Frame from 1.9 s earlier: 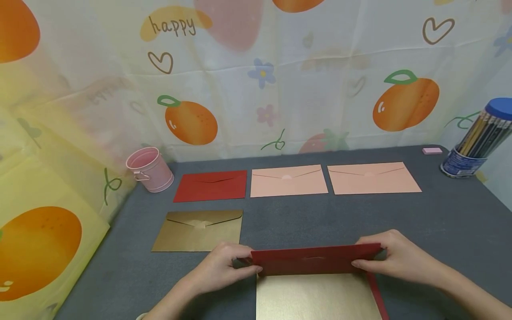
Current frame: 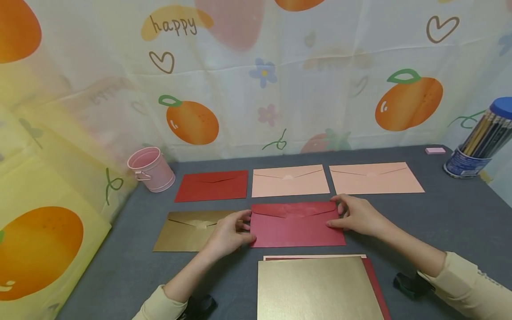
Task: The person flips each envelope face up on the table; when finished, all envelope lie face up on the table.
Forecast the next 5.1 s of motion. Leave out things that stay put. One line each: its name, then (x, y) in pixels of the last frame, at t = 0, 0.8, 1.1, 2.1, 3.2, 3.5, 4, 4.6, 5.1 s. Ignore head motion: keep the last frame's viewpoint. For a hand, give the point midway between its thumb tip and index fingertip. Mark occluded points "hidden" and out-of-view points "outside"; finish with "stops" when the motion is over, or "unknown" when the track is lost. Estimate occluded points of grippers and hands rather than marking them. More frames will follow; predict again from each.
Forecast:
gold envelope: (316, 291) (316, 291) (316, 291) (315, 293) (310, 261) (311, 257) (314, 263) (316, 264) (318, 260)
left hand: (249, 223) (270, 235) (281, 273) unknown
right hand: (323, 212) (329, 210) (327, 243) (329, 293) (338, 264) (345, 250) (346, 258) (350, 268) (355, 269)

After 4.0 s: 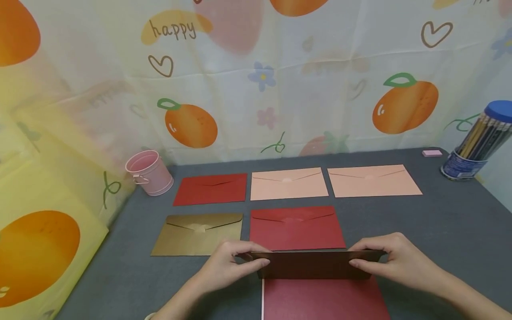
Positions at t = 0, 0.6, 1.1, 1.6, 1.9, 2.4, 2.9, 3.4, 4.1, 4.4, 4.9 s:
gold envelope: (314, 265) (315, 266) (317, 262) (336, 234) (355, 223) (389, 219) (397, 221) stops
dark red envelope: (321, 299) (321, 299) (321, 299) (321, 299) (321, 299) (321, 299) (321, 299) (321, 299) (321, 299) (321, 299) (319, 288)
left hand: (264, 260) (263, 271) (263, 272) (279, 243) (301, 229) (336, 223) (345, 226) (340, 232) (300, 291) (293, 298) (292, 294)
right hand: (346, 261) (349, 271) (354, 272) (372, 241) (392, 226) (426, 217) (436, 218) (432, 219) (330, 280) (329, 297) (330, 293)

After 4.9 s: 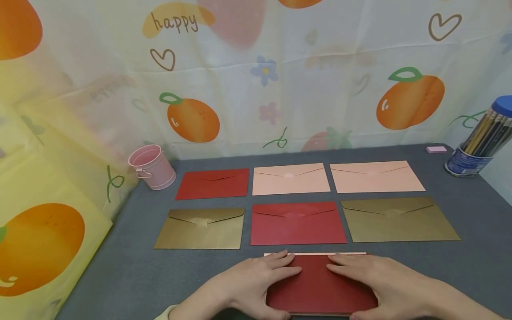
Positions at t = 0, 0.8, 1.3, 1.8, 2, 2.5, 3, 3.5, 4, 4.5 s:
dark red envelope: (320, 284) (317, 263) (313, 266) (271, 257) (242, 263) (192, 284) (185, 285) (183, 286) (181, 282) (181, 282)
left hand: (292, 288) (272, 256) (268, 257) (227, 237) (201, 238) (156, 256) (151, 260) (150, 259) (231, 237) (281, 286)
right hand: (330, 288) (341, 261) (341, 264) (299, 241) (270, 241) (224, 263) (222, 266) (229, 262) (284, 235) (329, 277)

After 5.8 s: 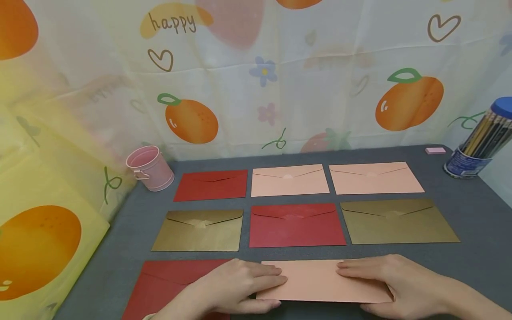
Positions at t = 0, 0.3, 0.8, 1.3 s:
left hand: (277, 289) (273, 281) (269, 277) (264, 258)
right hand: (343, 284) (348, 276) (350, 275) (343, 261)

